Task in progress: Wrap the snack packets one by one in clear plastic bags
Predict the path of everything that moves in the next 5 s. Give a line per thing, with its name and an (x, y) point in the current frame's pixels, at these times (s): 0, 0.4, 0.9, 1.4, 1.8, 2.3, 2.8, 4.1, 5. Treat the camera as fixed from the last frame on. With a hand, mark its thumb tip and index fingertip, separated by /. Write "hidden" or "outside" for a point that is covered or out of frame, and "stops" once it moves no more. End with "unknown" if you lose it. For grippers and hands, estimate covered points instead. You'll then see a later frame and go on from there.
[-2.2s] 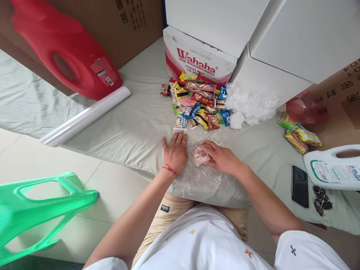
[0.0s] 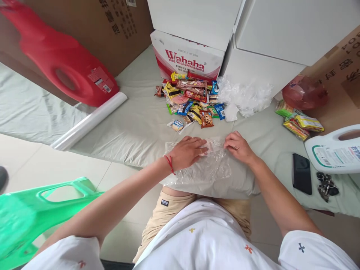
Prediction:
clear plastic wrap sheet: (200, 161) (201, 160) (203, 159) (191, 148) (185, 148) (183, 150) (200, 144) (186, 149) (188, 147)
pink snack packet: (205, 148) (204, 149) (204, 148) (198, 147) (195, 145) (199, 144) (204, 143) (191, 147) (192, 146)
left hand: (203, 157)/(210, 149) (199, 158)/(205, 155) (192, 157)/(205, 156) (179, 141)/(189, 142) (171, 147)/(170, 148) (201, 151)/(209, 142) (200, 150)/(205, 143) (179, 147)/(178, 147) (181, 146)/(175, 142)
right hand: (227, 145)/(224, 150) (221, 173)/(219, 169) (219, 151)/(216, 153) (207, 139)/(205, 141) (207, 139)/(205, 141) (206, 140)/(205, 141) (213, 139)/(215, 135) (197, 150)/(193, 139) (190, 157)/(185, 145)

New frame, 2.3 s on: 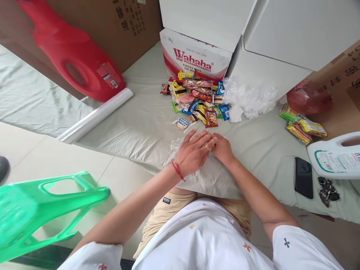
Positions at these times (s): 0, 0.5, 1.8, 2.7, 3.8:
clear plastic wrap sheet: (188, 148) (203, 144) (191, 148) (193, 145) (197, 143)
pink snack packet: (202, 143) (207, 143) (194, 146) (195, 145) (198, 143)
left hand: (205, 150)/(214, 142) (204, 150)/(209, 143) (182, 146)/(181, 146) (186, 145)/(180, 140) unknown
right hand: (210, 139)/(208, 141) (217, 139)/(219, 135) (201, 149)/(197, 138) (193, 156)/(189, 143) (200, 152)/(196, 138)

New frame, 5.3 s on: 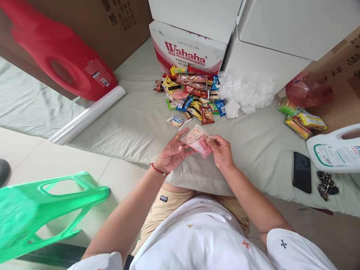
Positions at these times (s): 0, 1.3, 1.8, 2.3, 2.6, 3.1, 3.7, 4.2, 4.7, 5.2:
clear plastic wrap sheet: (197, 140) (317, 115) stops
pink snack packet: (198, 140) (317, 115) stops
clear plastic wrap sheet: hidden hidden (238, 95) (237, 86) (211, 140) (204, 152) (207, 147) (214, 142) (213, 147) (216, 160)
left hand: (186, 148)/(191, 130) (172, 154)/(176, 151) (166, 153)/(172, 156) (165, 155)/(172, 157) (196, 155)/(194, 150) (204, 153)/(199, 156) (195, 146)/(199, 159) (201, 152)/(200, 157) (202, 153)/(196, 142) (207, 146)/(210, 149)
right hand: (205, 139)/(205, 141) (264, 127)/(264, 131) (238, 99)/(239, 104) (236, 86)/(235, 92) (217, 137)/(221, 140) (222, 142)/(225, 147) (213, 151)/(211, 152) (214, 148)/(214, 152) (214, 154)/(214, 158) (223, 165)/(223, 168)

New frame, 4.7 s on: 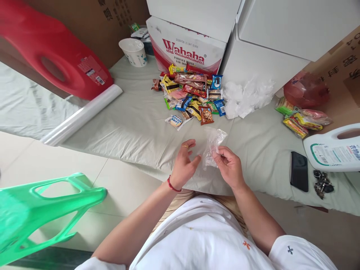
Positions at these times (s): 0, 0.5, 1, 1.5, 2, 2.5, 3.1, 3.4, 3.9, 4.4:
clear plastic wrap sheet: (213, 148) (216, 161) (221, 162) (221, 163) (213, 160) (206, 151) (205, 137) (203, 140) (199, 139) (205, 144)
left hand: (202, 153)/(196, 142) (207, 147)/(210, 149) (204, 143)/(201, 150) (210, 148)/(204, 152) (200, 143)/(196, 147) (181, 128)/(177, 131) (180, 113)/(174, 104) (215, 148)/(211, 157) (220, 150)/(214, 157) (202, 152)/(197, 161)
right hand: (214, 154)/(214, 158) (223, 165)/(223, 169) (228, 165)/(225, 164) (234, 161)/(223, 158) (233, 148)/(224, 147) (243, 146)/(242, 150) (239, 145)/(239, 147) (227, 155)/(224, 154) (226, 156)/(224, 157) (236, 147)/(237, 150)

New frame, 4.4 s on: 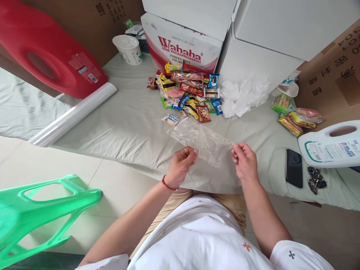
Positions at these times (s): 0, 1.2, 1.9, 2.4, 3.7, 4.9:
clear plastic wrap sheet: (202, 143) (197, 154) (206, 152) (206, 154) (198, 152) (198, 152)
blue snack packet: (181, 101) (181, 101) (181, 101) (181, 101) (193, 98) (196, 143)
left hand: (200, 151)/(195, 160) (154, 150)/(161, 154) (177, 135)/(176, 138) (182, 133)/(180, 127) (179, 140)/(183, 131) (177, 139)/(180, 131)
right hand: (234, 145)/(235, 149) (214, 133)/(215, 138) (230, 137)/(229, 141) (232, 141)/(230, 145) (190, 103)/(189, 100) (195, 138)/(195, 126)

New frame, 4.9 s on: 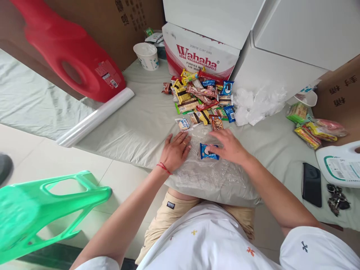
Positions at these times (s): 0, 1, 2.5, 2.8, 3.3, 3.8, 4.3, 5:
clear plastic wrap sheet: (211, 164) (210, 164) (206, 157) (197, 158) (215, 153) (219, 148) stops
left hand: (190, 146)/(192, 138) (186, 140)/(191, 142) (200, 161)/(209, 160) (176, 151)/(184, 149) (206, 157)/(208, 145) stops
right hand: (208, 147)/(208, 134) (224, 141)/(224, 143) (211, 139)/(208, 141) (204, 141)/(204, 143) (213, 138)/(211, 139) (235, 134)/(234, 134) (234, 141)/(234, 141) (233, 145)/(233, 143)

